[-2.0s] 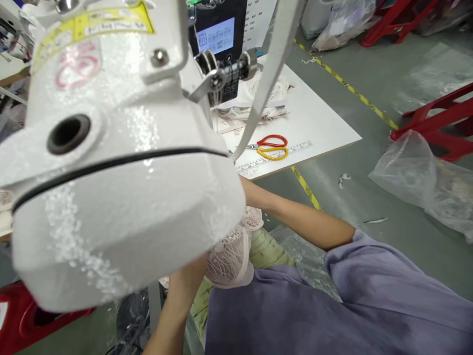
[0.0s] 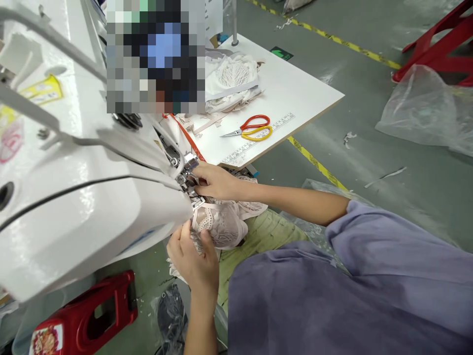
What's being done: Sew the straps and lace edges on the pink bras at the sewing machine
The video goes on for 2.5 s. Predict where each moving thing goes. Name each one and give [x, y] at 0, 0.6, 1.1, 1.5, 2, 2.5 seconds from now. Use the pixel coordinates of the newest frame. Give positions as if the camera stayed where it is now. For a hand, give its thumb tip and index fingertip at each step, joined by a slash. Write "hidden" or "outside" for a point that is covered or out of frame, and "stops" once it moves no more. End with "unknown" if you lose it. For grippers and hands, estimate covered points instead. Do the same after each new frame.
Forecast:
left hand: [204, 230]/[190, 219] [221, 225]/[209, 208] [220, 223]/[208, 206] [220, 223]/[208, 206] [211, 228]/[192, 215] [176, 227]/[188, 218]
right hand: [196, 187]/[197, 187] [196, 188]/[195, 184] [196, 187]/[193, 184] [196, 186]/[194, 184] [193, 186]/[192, 184] [210, 205]/[212, 199]

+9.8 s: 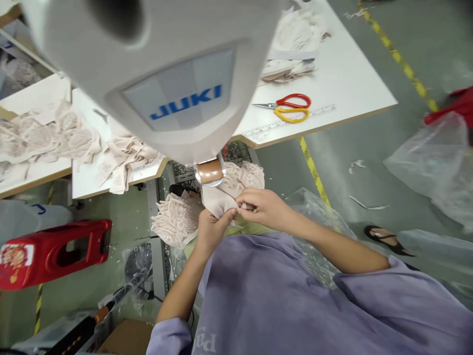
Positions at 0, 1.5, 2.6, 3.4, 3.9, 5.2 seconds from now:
pink lace bra: [220, 201] [227, 196] [223, 198] [208, 181] [207, 179] [212, 180]
left hand: [237, 210]/[237, 215] [241, 206]/[238, 209] [222, 202]/[217, 192] [206, 202]/[208, 183] [212, 196]/[215, 169] [213, 195]/[216, 172]
right hand: [241, 210]/[241, 213] [251, 203]/[246, 199] [245, 199]/[240, 200] [220, 169]/[228, 171] [223, 163]/[217, 167] [223, 152]/[216, 139]

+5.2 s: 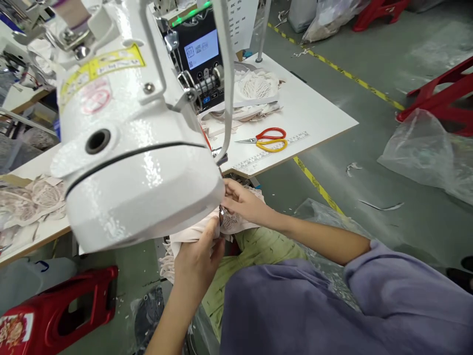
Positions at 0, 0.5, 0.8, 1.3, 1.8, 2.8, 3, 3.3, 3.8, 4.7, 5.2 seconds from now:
pink lace bra: [214, 225] [227, 222] [228, 221] [226, 219] [228, 214] [258, 237] [255, 237] [242, 241] [235, 237] [233, 228] [232, 232]
red and yellow scissors: [266, 140] [266, 140] [266, 140] [266, 140] [266, 140] [266, 140] [266, 140] [266, 140] [266, 140] [270, 148] [260, 250]
left hand: [219, 239]/[217, 217] [220, 230]/[207, 210] [219, 229]/[207, 209] [220, 228]/[207, 208] [221, 228]/[208, 206] [258, 275]/[245, 245] [254, 268]/[258, 246] [241, 239]/[245, 255] [233, 242]/[240, 250] [223, 236]/[226, 237] [222, 237]/[227, 245]
right hand: [219, 198]/[211, 185] [204, 188]/[197, 182] [205, 187]/[197, 181] [204, 186]/[196, 180] [205, 186]/[198, 180] [254, 233]/[250, 237] [254, 253]/[253, 257] [244, 236]/[245, 239] [240, 242]/[234, 233] [274, 149]/[274, 140] [264, 253]/[256, 237]

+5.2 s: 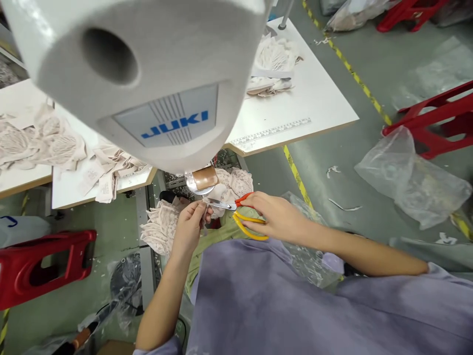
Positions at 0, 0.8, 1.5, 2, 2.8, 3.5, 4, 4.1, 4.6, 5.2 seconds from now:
pink lace bra: [218, 198] [212, 202] [209, 203] [215, 209] [230, 216] [210, 186] [212, 184] [212, 184] [212, 184] [215, 180]
red and yellow scissors: [244, 214] [239, 217] [241, 214] [265, 104] stops
left hand: [207, 202]/[211, 210] [201, 205]/[202, 214] [197, 205]/[200, 214] [213, 213]/[216, 223] unknown
right hand: [244, 220]/[240, 207] [240, 227]/[233, 209] [239, 217]/[233, 208] [227, 205]/[220, 201] [232, 196]/[227, 201] [207, 153]/[207, 154] [201, 148]/[202, 154] [201, 147]/[203, 153] [202, 148]/[203, 152] [210, 143]/[210, 143]

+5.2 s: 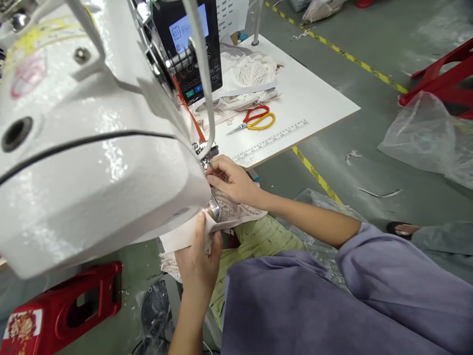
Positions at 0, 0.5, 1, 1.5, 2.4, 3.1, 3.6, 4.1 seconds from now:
pink lace bra: [220, 214] [219, 214] [211, 218] [240, 225] [236, 241] [284, 246] [237, 214] [237, 214]
left hand: [216, 232]/[204, 212] [220, 229]/[208, 208] [226, 230]/[186, 217] [268, 266]/[239, 237] [240, 261]/[249, 272] [235, 245]/[224, 232] [207, 249]/[203, 239] [171, 276]/[174, 283]
right hand: [208, 178]/[208, 176] [211, 181]/[211, 181] [213, 200]/[216, 192] [243, 223]/[245, 230] [257, 254]/[257, 259] unknown

